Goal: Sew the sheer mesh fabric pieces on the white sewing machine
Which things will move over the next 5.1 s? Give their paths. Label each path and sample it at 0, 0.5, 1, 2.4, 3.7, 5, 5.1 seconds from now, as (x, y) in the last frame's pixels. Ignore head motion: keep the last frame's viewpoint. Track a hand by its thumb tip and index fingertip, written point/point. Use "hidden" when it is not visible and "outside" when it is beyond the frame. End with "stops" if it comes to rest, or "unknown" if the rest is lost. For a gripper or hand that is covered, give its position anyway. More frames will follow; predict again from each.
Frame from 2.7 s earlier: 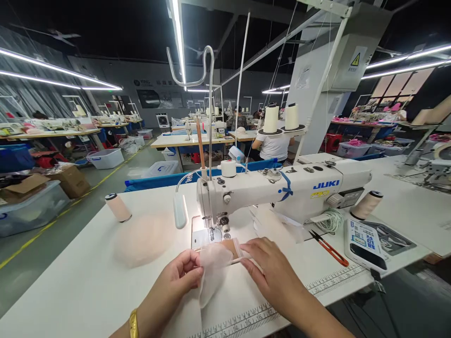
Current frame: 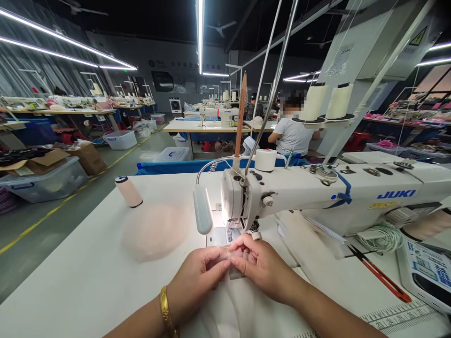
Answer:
left hand: (235, 261)/(225, 281) (233, 261)/(222, 268) (235, 261)/(224, 266) (234, 259)/(225, 269) (224, 256)/(227, 269) (227, 307)/(230, 278) (220, 289)/(224, 284)
right hand: (232, 258)/(233, 256) (233, 257)/(235, 266) (234, 259)/(236, 267) (235, 255)/(235, 265) (242, 252)/(239, 264) (237, 279)/(237, 266) (237, 301)/(238, 275)

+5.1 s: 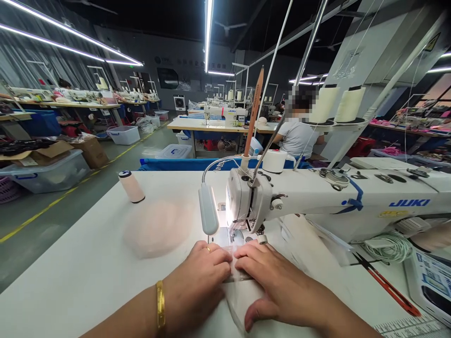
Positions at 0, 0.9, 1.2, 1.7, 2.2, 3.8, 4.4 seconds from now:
sheer pale pink mesh fabric piece: (237, 282) (244, 251) (240, 271) (238, 259) (239, 258) (235, 254) (235, 254)
left hand: (221, 290)/(226, 286) (232, 258)/(231, 265) (228, 268)/(230, 283) (226, 257)/(233, 268) (228, 251)/(232, 261) (225, 259)/(236, 268) (224, 254)/(233, 263)
right hand: (238, 304)/(240, 277) (253, 240)/(248, 251) (246, 271)/(255, 285) (249, 262)/(258, 275) (238, 286)/(239, 264) (244, 270)/(245, 279) unknown

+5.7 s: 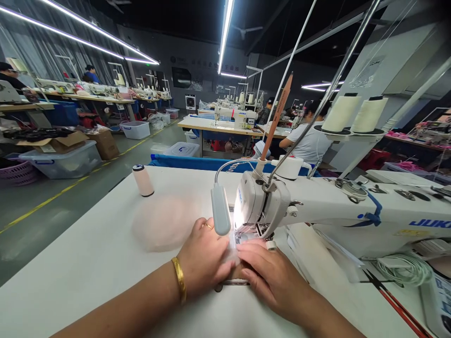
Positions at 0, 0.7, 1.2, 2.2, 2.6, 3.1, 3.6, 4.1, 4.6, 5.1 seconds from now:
sheer pale pink mesh fabric piece: (233, 250) (241, 264) (241, 263) (239, 254) (237, 246) (234, 241) (226, 265) (226, 270) (237, 268) (241, 269)
left hand: (229, 259)/(221, 257) (232, 262)/(231, 274) (230, 251)/(232, 260) (227, 262)/(234, 275) (226, 249)/(230, 259) (227, 248)/(228, 241) (219, 272)/(221, 271) (211, 248)/(210, 258) (236, 266)/(243, 253) (229, 254)/(248, 253)
right hand: (249, 266)/(234, 257) (258, 264)/(249, 276) (265, 260)/(242, 256) (256, 263)/(241, 268) (260, 257)/(239, 252) (261, 253)/(241, 244) (240, 285)/(220, 286) (248, 300)/(241, 309) (244, 262)/(250, 278) (246, 260)/(250, 277)

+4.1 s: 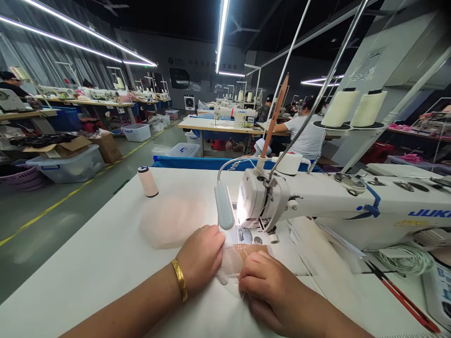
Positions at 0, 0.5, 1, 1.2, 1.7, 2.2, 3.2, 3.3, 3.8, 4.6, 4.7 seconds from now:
sheer pale pink mesh fabric piece: (231, 264) (242, 261) (245, 262) stops
left hand: (216, 244)/(216, 254) (240, 259)/(247, 247) (234, 248)/(251, 247) (234, 247)/(250, 249) (235, 246)/(250, 247) (235, 245)/(249, 249) (235, 246)/(243, 255) (235, 246)/(243, 255) (236, 248)/(245, 257) (234, 246)/(252, 250) (233, 246)/(249, 251)
right hand: (253, 291)/(247, 300) (249, 256)/(255, 271) (250, 254)/(255, 269) (250, 254)/(253, 269) (250, 254)/(256, 271) (250, 254)/(256, 272) (250, 259)/(242, 253) (251, 258)/(243, 256) (252, 256)/(251, 262) stops

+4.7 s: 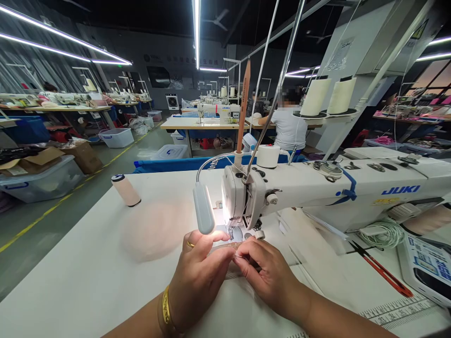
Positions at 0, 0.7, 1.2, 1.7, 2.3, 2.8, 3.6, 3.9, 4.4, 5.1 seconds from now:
sheer pale pink mesh fabric piece: (233, 267) (233, 267) (234, 268) outside (244, 290) (237, 271) (236, 261) (239, 248) (243, 247) (239, 237)
left hand: (220, 249)/(236, 253) (221, 249)/(233, 258) (222, 250)/(235, 256) (260, 329)/outside (233, 257)/(232, 275) (228, 256)/(235, 257) (226, 256)/(235, 252) (221, 259)/(235, 247) (225, 242)/(231, 247) (228, 238)/(228, 246)
right hand: (240, 256)/(241, 265) (245, 255)/(241, 263) (246, 256)/(237, 263) outside (244, 249)/(247, 254) (244, 249)/(234, 255) (240, 270)/(240, 262) (251, 250)/(245, 257) (255, 238)/(242, 241) (253, 240)/(243, 241)

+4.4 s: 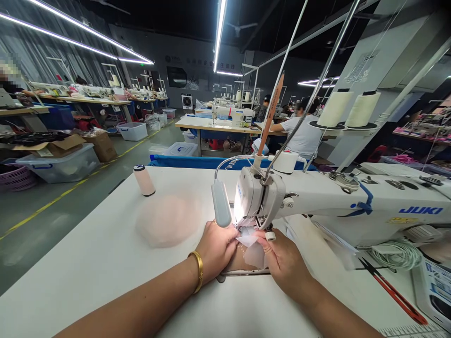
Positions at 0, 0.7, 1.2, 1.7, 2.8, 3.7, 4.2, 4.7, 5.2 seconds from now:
sheer pale pink mesh fabric piece: (251, 246) (248, 235) (249, 242) (246, 252) (241, 250) (239, 245) (238, 239) (240, 248) (240, 247)
left hand: (233, 239)/(238, 245) (236, 236)/(235, 244) (233, 242)/(238, 252) (232, 252)/(239, 265) (230, 247)/(239, 256) (231, 236)/(234, 243) (232, 255)/(225, 259) (231, 254)/(231, 266) (233, 257)/(237, 267)
right hand: (264, 239)/(251, 239) (261, 240)/(252, 240) (265, 257)/(250, 258) (253, 275)/(251, 278) (252, 261)/(249, 269) (252, 251)/(241, 247) (254, 255)/(240, 253) (257, 259)/(249, 269) (256, 256)/(242, 262)

